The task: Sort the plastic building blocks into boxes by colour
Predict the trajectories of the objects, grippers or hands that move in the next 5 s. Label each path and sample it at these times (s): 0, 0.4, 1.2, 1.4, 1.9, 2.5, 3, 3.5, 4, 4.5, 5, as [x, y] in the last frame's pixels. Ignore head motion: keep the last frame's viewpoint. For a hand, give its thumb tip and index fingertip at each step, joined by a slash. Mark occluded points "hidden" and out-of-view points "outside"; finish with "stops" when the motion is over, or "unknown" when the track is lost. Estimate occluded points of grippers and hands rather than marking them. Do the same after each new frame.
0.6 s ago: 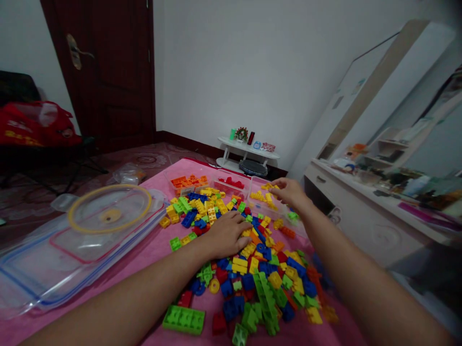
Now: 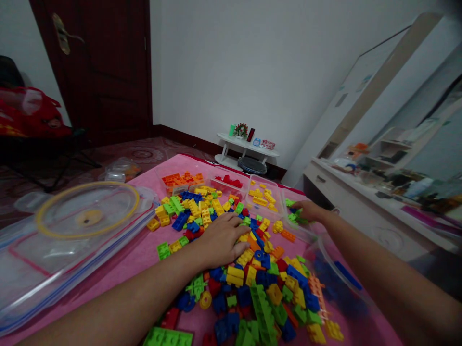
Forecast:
round clear plastic tub: [339, 277] [339, 277] [339, 277] [339, 277] [339, 277] [339, 277] [339, 277] [339, 277] [370, 287] [350, 276] [348, 281]
small blue block: hidden hidden hidden hidden [294, 188] [261, 196] [335, 227] hidden hidden hidden hidden
right hand: [302, 216]/[290, 211] [299, 216]/[288, 213] [295, 213]/[287, 209] [298, 213]/[287, 211] [285, 194]/[285, 193] [262, 203]/[259, 202] [336, 231]/[331, 227] [346, 247]/[343, 233] [380, 269]/[372, 264] [354, 252]/[352, 251] [341, 276]/[346, 273]

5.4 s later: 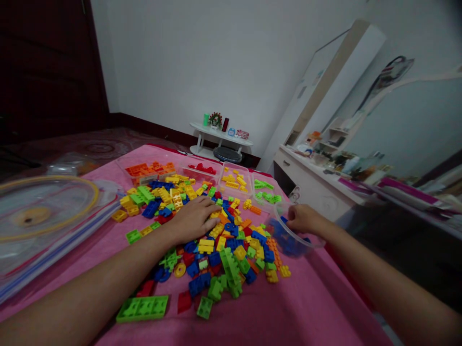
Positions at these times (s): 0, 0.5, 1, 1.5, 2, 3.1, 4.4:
handful of red blocks: hidden hidden [233, 192] [194, 201] [198, 206] [201, 188] hidden
left hand: [219, 220]/[223, 212] [220, 219]/[223, 212] [213, 191]/[220, 193] [208, 190]/[213, 196] [210, 192]/[213, 196] [209, 180]/[213, 182] [193, 180]/[197, 180]

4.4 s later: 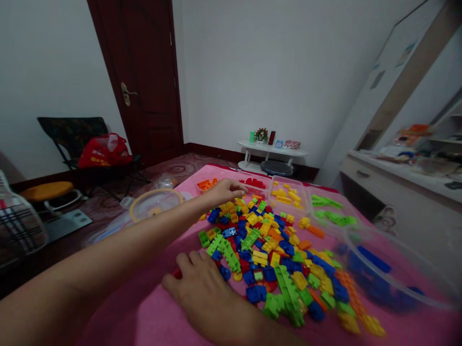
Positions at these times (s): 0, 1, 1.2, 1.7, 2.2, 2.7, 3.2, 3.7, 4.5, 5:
handful of yellow blocks: hidden hidden hidden [265, 211] [268, 212] [276, 217] [279, 217] [276, 219] [276, 218] [285, 212]
left hand: [246, 193]/[249, 193] [257, 222]/[256, 213] [254, 221]/[256, 213] [257, 211]/[258, 203] [264, 203]/[262, 200] [272, 213]/[271, 202] [273, 212]/[269, 203] [275, 225]/[278, 215] [258, 216]/[266, 209] [267, 211]/[267, 200]
right hand: [185, 289]/[172, 284] [276, 229]/[267, 214] [270, 231]/[261, 222] [279, 212]/[276, 208] [280, 210]/[276, 209] [278, 214]/[276, 208] [284, 211]/[283, 209] [283, 217]/[279, 215] [292, 223]/[289, 225] [290, 213]/[288, 209]

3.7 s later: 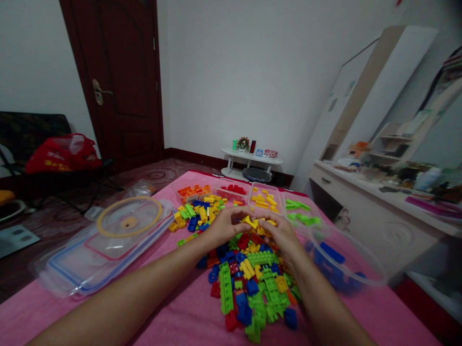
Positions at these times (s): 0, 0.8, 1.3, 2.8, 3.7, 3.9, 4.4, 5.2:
handful of yellow blocks: [253, 223] [254, 221] [262, 215] [262, 199] stops
handful of orange blocks: hidden hidden hidden hidden [278, 232] [277, 234] [272, 238] [277, 244]
left hand: [252, 228]/[255, 219] [238, 221]/[245, 214] [245, 215]/[246, 205] [205, 219]/[208, 211] [248, 257]/[259, 250] [238, 254]/[251, 249] [240, 242]/[253, 216] [240, 229]/[247, 225]
right hand: [259, 221]/[256, 218] [267, 226]/[265, 227] [265, 216]/[264, 213] [260, 231]/[258, 227] [277, 237]/[276, 233] [280, 253]/[277, 243] [273, 228]/[274, 233] [285, 252]/[274, 245]

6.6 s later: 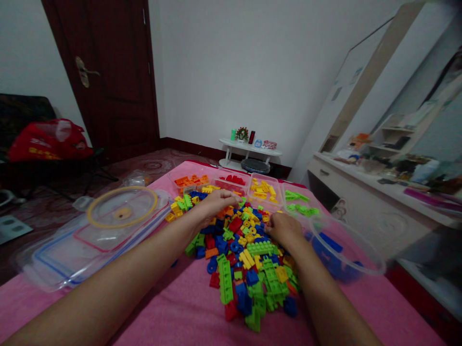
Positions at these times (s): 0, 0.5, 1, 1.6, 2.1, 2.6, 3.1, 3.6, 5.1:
handful of orange blocks: hidden [227, 209] [191, 163] hidden hidden hidden hidden hidden hidden
handful of red blocks: hidden hidden [235, 224] [241, 226] [243, 224] [241, 228] [240, 231] [238, 211] [226, 208]
left hand: [241, 201]/[242, 205] [240, 196]/[242, 199] [184, 148]/[192, 152] [228, 207]/[232, 208] [216, 218]/[222, 215] [227, 210]/[222, 209] [235, 192]/[236, 191] [239, 186]/[252, 205] [236, 206]/[245, 198]
right hand: [269, 227]/[272, 227] [252, 201]/[254, 193] [258, 196]/[259, 192] [243, 233]/[237, 222] [242, 232]/[244, 225] [244, 233]/[241, 228] [245, 237]/[242, 230] [249, 203]/[252, 199] [247, 210]/[241, 202]

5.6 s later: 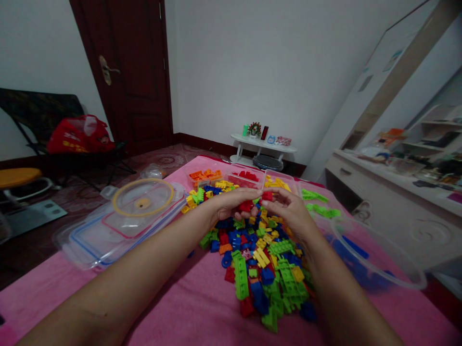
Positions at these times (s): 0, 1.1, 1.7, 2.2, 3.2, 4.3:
left hand: [265, 192]/[269, 200] [261, 161]/[257, 162] [255, 203]/[259, 205] [264, 206]/[267, 202] [277, 192]/[266, 202] unknown
right hand: [263, 203]/[263, 192] [316, 180]/[305, 184] [283, 218]/[275, 208] [280, 221]/[273, 211] [274, 203]/[272, 191] [304, 184]/[298, 181]

